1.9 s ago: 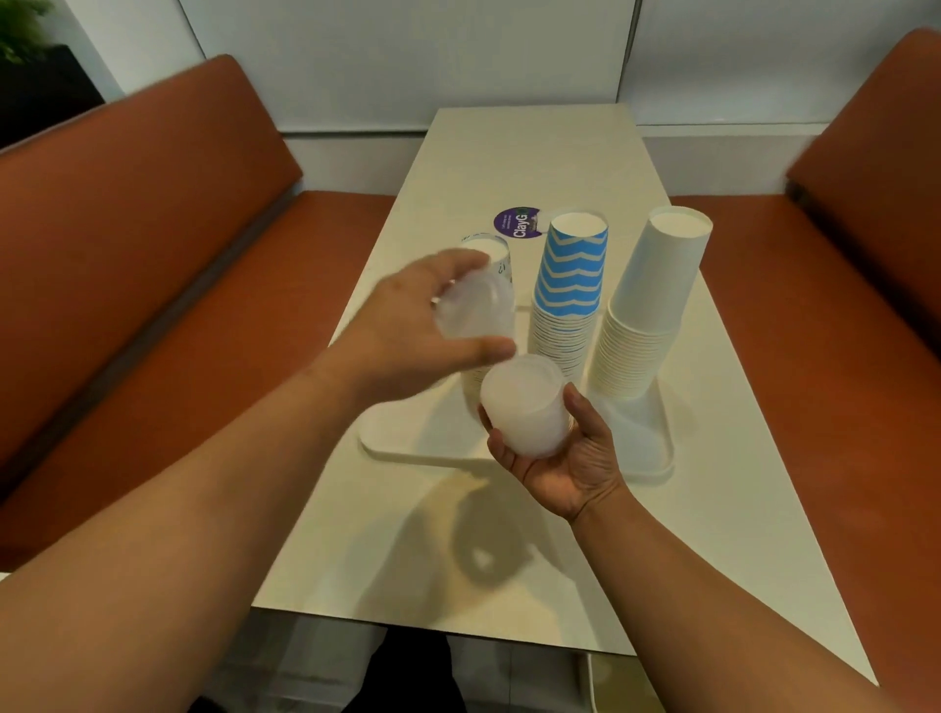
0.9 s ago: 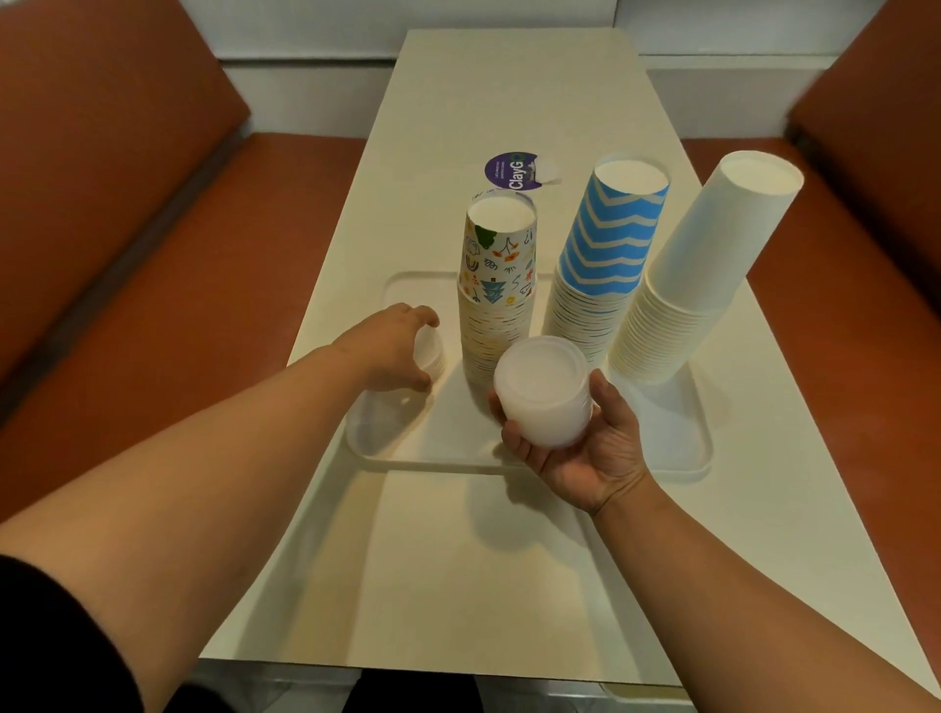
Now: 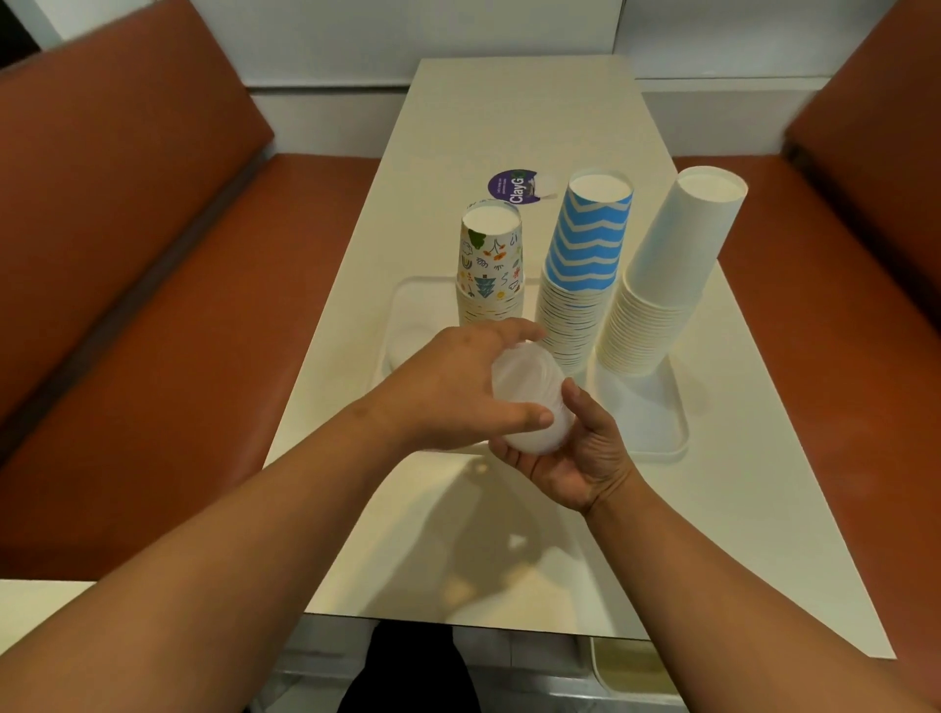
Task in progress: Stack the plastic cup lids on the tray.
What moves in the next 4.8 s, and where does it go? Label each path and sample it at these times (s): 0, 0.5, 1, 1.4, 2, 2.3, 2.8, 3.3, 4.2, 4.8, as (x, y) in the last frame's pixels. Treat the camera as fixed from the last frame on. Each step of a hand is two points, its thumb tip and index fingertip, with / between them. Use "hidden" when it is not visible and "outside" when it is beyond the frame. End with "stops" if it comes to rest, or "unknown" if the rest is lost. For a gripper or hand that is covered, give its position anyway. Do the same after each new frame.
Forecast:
stack of translucent plastic lids: (541, 412) (527, 391) (527, 392) (524, 397) (532, 421) (533, 417) (516, 399) (521, 397) (535, 405) (539, 409)
translucent plastic lid: (523, 378) (401, 323) (419, 335) (411, 344) (411, 344) (411, 344) hidden hidden hidden hidden
translucent plastic lid: hidden hidden hidden hidden (515, 394) (512, 385) (409, 322) (423, 336) (410, 348) hidden
translucent plastic lid: hidden hidden hidden hidden hidden hidden hidden hidden (518, 386) (501, 370)
left hand: (550, 411)/(543, 320) (425, 347)/(405, 283) (438, 368)/(432, 310) (444, 363)/(436, 310) (532, 429)/(534, 336) (534, 420)/(533, 330) (433, 347)/(422, 281) (435, 358)/(433, 305) (540, 429)/(534, 316) (526, 409)/(512, 311)
right hand: (562, 394)/(512, 369) (555, 380)/(508, 359) (552, 382)/(516, 361) (550, 384)/(510, 364) (541, 396)/(497, 369) (547, 400)/(502, 369) (537, 386)/(501, 363) (541, 382)/(510, 366) (548, 377)/(497, 351) (550, 381)/(505, 352)

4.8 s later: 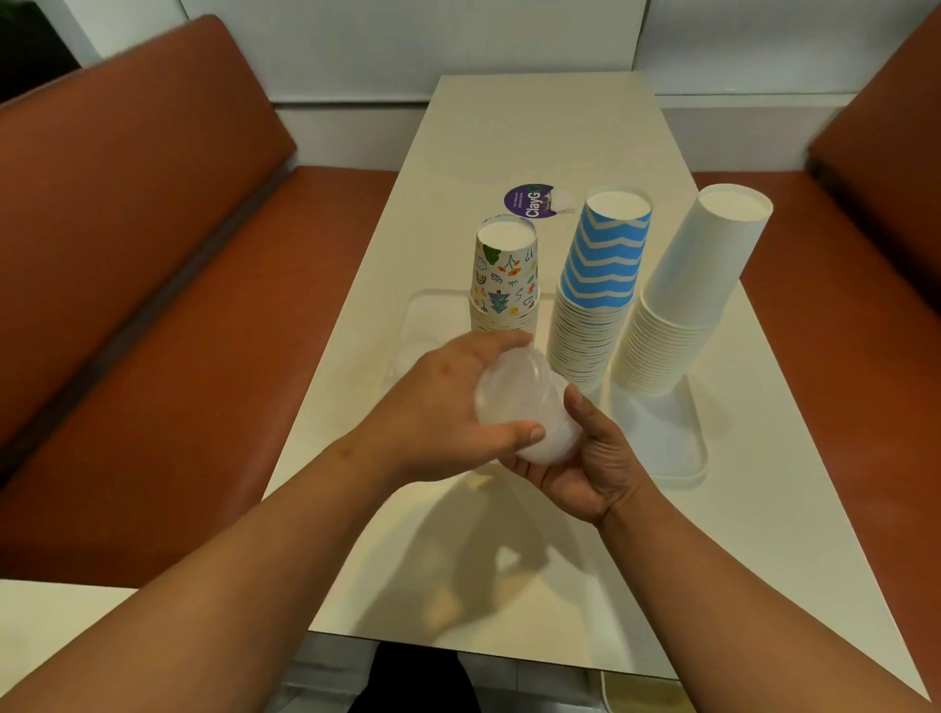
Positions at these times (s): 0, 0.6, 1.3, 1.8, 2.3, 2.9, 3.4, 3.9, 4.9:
stack of translucent plastic lids: (551, 429) (530, 415) (535, 419) (547, 428) (538, 413) (542, 409) (532, 428) (537, 428) (532, 413)
translucent plastic lid: (513, 388) (427, 344) (424, 350) (420, 356) hidden hidden hidden hidden hidden
translucent plastic lid: hidden hidden hidden (530, 411) (423, 347) (433, 349) (420, 354) (420, 354) hidden
translucent plastic lid: hidden hidden hidden hidden hidden hidden (518, 418) (515, 410) (429, 347)
left hand: (538, 429)/(526, 328) (448, 372)/(435, 308) (510, 388)/(495, 342) (554, 453)/(552, 359) (440, 378)/(425, 307) (449, 390)/(443, 310) (536, 458)/(541, 361) (544, 454)/(539, 358) (445, 380)/(448, 317)
right hand: (564, 401)/(518, 368) (555, 399)/(522, 373) (566, 404)/(525, 373) (566, 400)/(509, 379) (564, 394)/(527, 370) (567, 385)/(529, 366) (547, 390)/(489, 377) (531, 405)/(496, 378) (539, 406)/(516, 370)

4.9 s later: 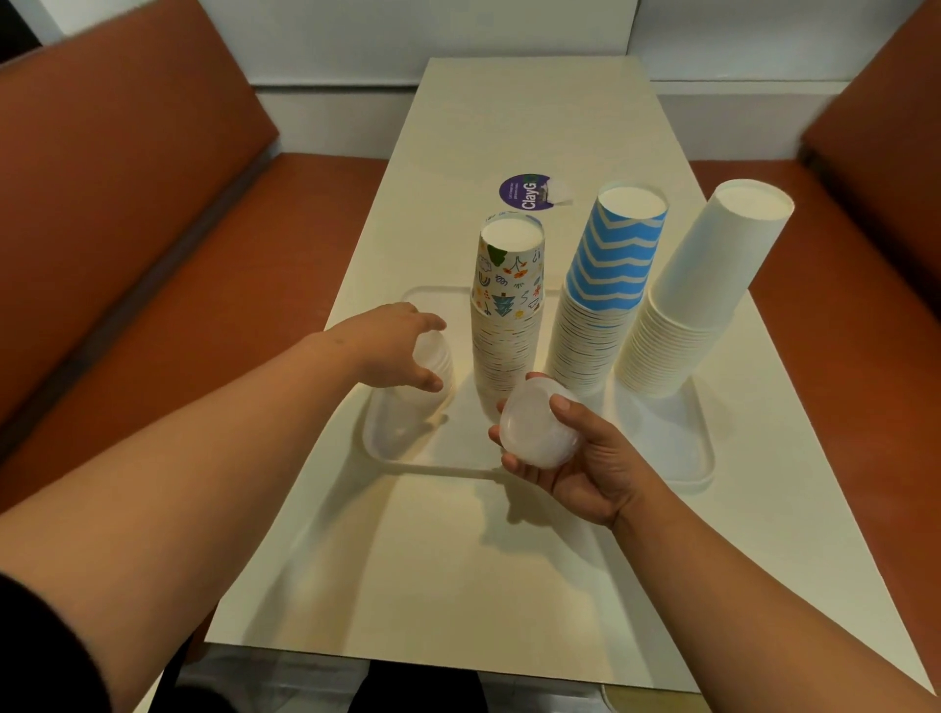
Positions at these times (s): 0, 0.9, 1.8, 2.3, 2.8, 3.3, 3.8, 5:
stack of translucent plastic lids: (540, 422) (546, 436) (541, 430) (538, 431) (547, 441) stops
translucent plastic lid: hidden (519, 416) (429, 346) (422, 349) (414, 355) hidden hidden hidden
translucent plastic lid: hidden hidden hidden hidden (513, 414) (424, 342) (426, 349) hidden
left hand: (444, 384)/(446, 317) (539, 461)/(531, 355) (447, 380)/(436, 310) (489, 380)/(474, 312) (538, 465)/(529, 359) (442, 365)/(436, 304) (443, 385)/(419, 345) (444, 361)/(430, 317)
right hand: (550, 418)/(520, 374) (547, 405)/(496, 387) (548, 414)/(514, 387) (552, 413)/(511, 387) (546, 408)/(495, 394) (548, 418)/(510, 395) (558, 416)/(515, 398) (560, 414)/(507, 401)

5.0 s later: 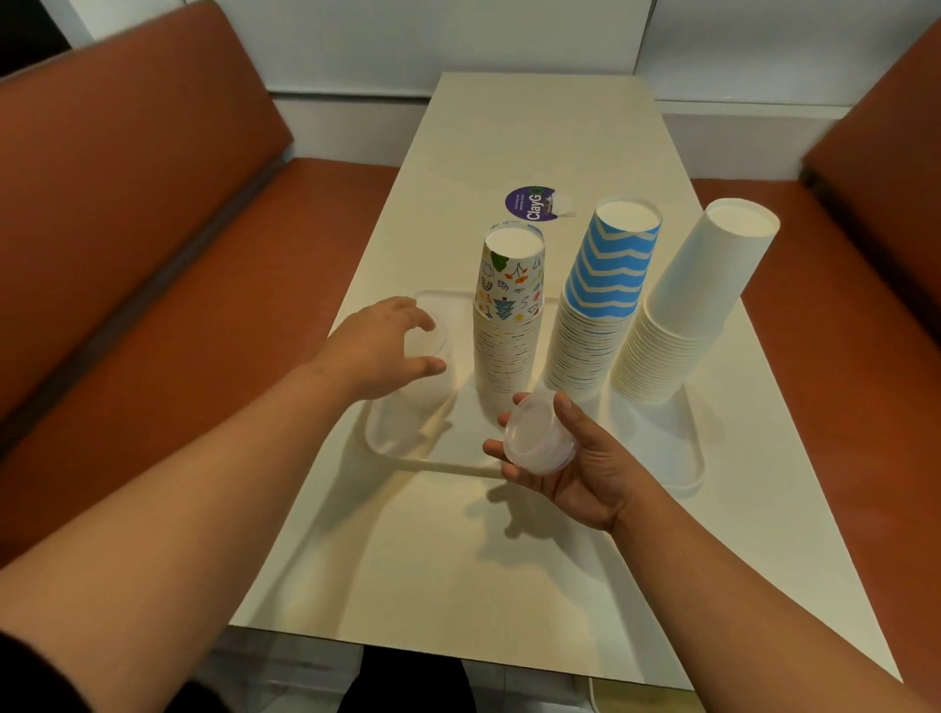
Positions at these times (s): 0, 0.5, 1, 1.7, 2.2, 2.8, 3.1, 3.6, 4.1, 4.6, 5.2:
stack of translucent plastic lids: (540, 432) (536, 430) (537, 439) (541, 431) (538, 433) (531, 443) (542, 443) (536, 427) (531, 428) (491, 429) (425, 336)
translucent plastic lid: hidden hidden (503, 417) (425, 342) (421, 343) (415, 345) hidden hidden hidden hidden hidden
translucent plastic lid: hidden hidden hidden hidden hidden (518, 434) (516, 414) (424, 334) (418, 339) (410, 347) hidden
left hand: (446, 361)/(434, 319) (464, 353)/(443, 321) (536, 468)/(526, 361) (452, 370)/(423, 335) (498, 381)/(475, 353) (546, 480)/(550, 380) (547, 448)/(529, 362) (447, 352)/(443, 301) (464, 340)/(440, 315) (524, 466)/(502, 384) (451, 353)/(427, 325)
right hand: (554, 411)/(505, 401) (549, 408)/(501, 400) (533, 402)/(485, 394) (556, 400)/(504, 399) (554, 403)/(500, 402) (537, 399)/(480, 397) (552, 387)/(483, 392) (539, 387)/(507, 386) (542, 381)/(491, 389) (518, 379)/(450, 387) (465, 507)/(475, 433)

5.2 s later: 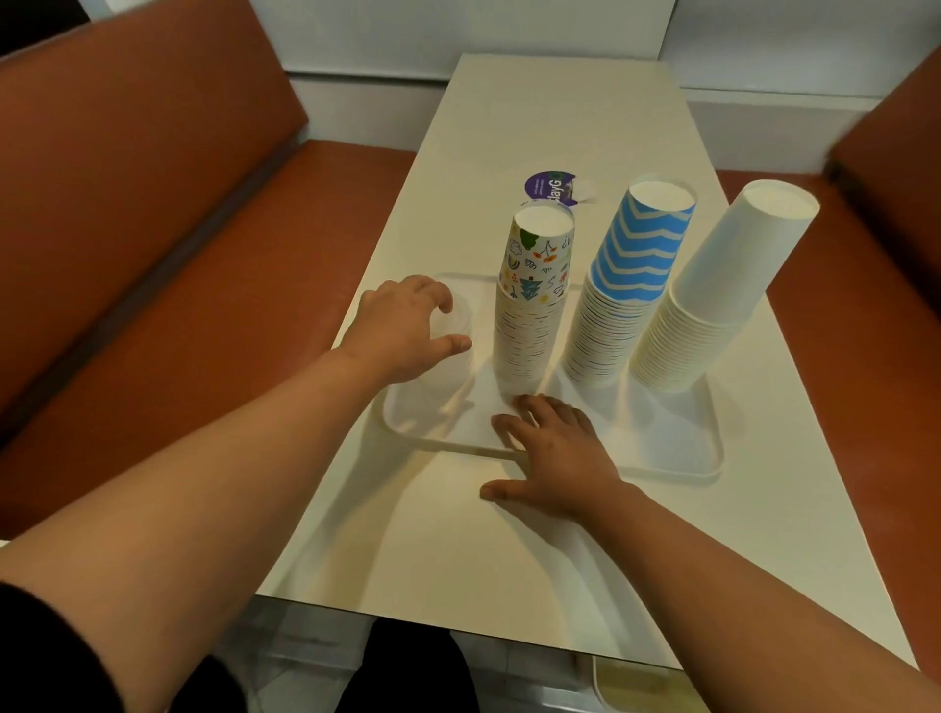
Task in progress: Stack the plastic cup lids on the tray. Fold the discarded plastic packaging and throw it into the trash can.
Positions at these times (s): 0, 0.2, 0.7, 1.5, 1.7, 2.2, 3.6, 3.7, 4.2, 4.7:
clear plastic packaging sleeve: hidden hidden hidden outside outside outside (568, 544) (575, 546) (516, 517) (500, 516)
left hand: (472, 333)/(448, 305) (469, 340)/(446, 312) (422, 423)/(395, 369) outside outside outside (489, 527)/(473, 498) (521, 616)/(508, 559) (410, 563)/(413, 538) (381, 489)/(376, 489)
right hand: (482, 488)/(493, 416) (480, 488)/(493, 417) (468, 513)/(474, 443) outside outside outside (659, 500)/(661, 521) (660, 508)/(657, 503) (621, 583)/(614, 569) (630, 525)/(626, 520)

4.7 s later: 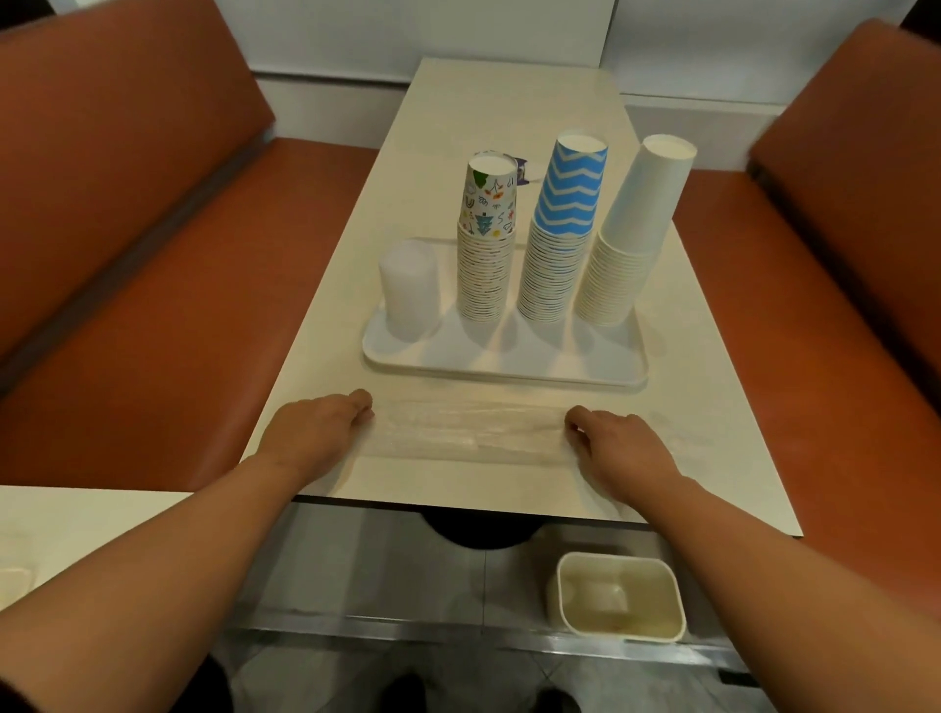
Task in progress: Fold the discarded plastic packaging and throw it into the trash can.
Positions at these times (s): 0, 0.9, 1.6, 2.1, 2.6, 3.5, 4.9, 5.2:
clear plastic packaging sleeve: (468, 431) (458, 422) (482, 423) (468, 434) (486, 434) (504, 443) (555, 385) (776, 289)
left hand: (364, 405)/(359, 410) (351, 431)/(345, 434) (413, 395)/(372, 416) (347, 379)/(327, 385) (545, 479)/(533, 418) (493, 442)/(491, 401) (625, 291)/(613, 314) (764, 249)/(755, 347)
right hand: (574, 422)/(571, 423) (560, 435)/(559, 442) (556, 399)/(587, 416) (566, 433)/(565, 397) (563, 440)/(566, 398) (558, 441)/(559, 400) (635, 213)/(606, 211) (888, 109)/(850, 104)

